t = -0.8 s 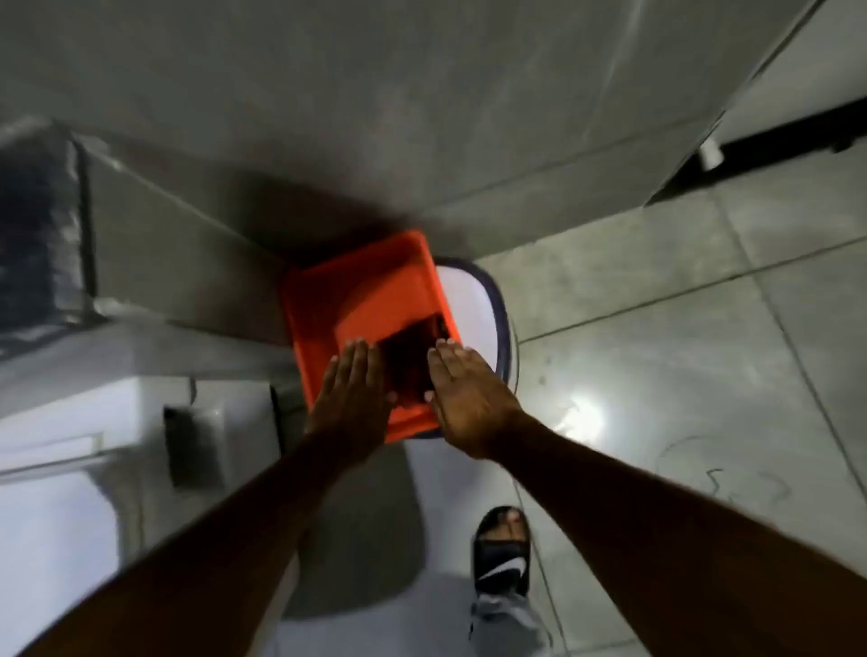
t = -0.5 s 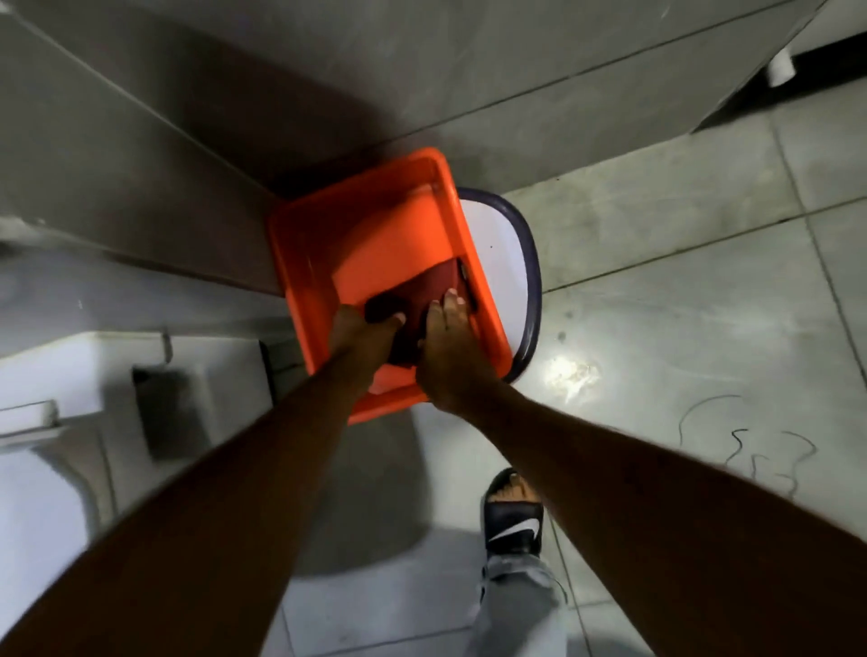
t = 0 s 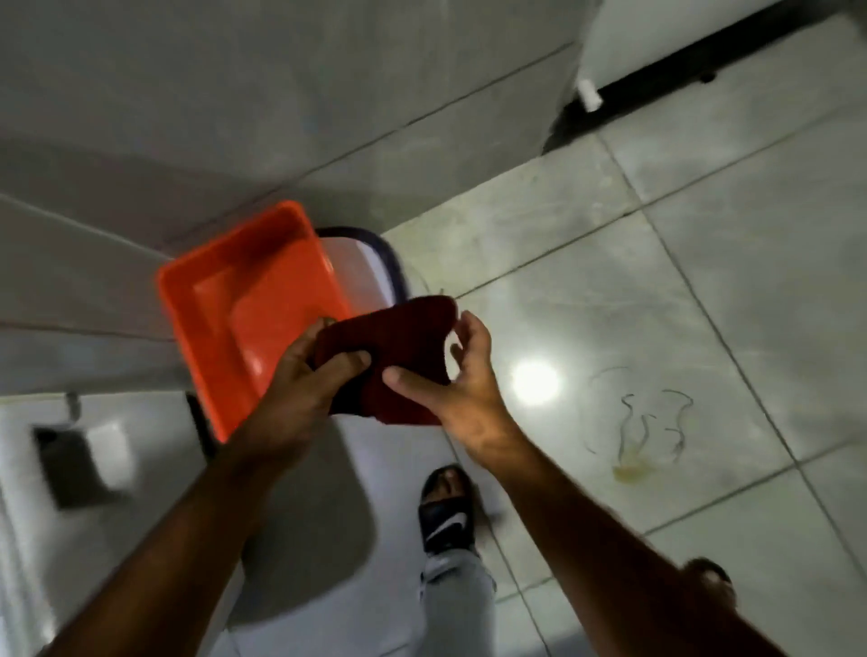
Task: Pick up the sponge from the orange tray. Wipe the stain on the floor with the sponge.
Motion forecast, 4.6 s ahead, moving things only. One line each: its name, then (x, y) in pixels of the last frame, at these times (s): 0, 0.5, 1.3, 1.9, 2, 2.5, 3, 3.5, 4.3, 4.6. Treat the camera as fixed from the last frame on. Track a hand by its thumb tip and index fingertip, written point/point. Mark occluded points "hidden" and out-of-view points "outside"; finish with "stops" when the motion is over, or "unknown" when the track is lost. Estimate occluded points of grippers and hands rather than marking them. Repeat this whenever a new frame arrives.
dark red sponge cloth: (387, 360) (660, 477) (700, 399) (637, 354) (600, 403) (606, 449) (620, 401) (698, 398) (602, 436) (625, 421)
left hand: (364, 356)/(361, 339) (639, 465)/(623, 447) (555, 449)/(554, 363) (552, 449)/(552, 364) (553, 449)/(552, 364) (552, 449)/(553, 365) (554, 452)/(553, 365) (554, 451)/(554, 366) (583, 444)/(575, 405) (581, 421)/(591, 387)
right hand: (388, 374)/(447, 316) (660, 484)/(671, 456) (667, 403)/(687, 374) (604, 365)/(621, 335) (574, 424)/(576, 392) (584, 473)/(581, 435) (587, 417)/(604, 384) (660, 380)/(704, 375) (614, 430)/(614, 418) (622, 416)/(623, 388)

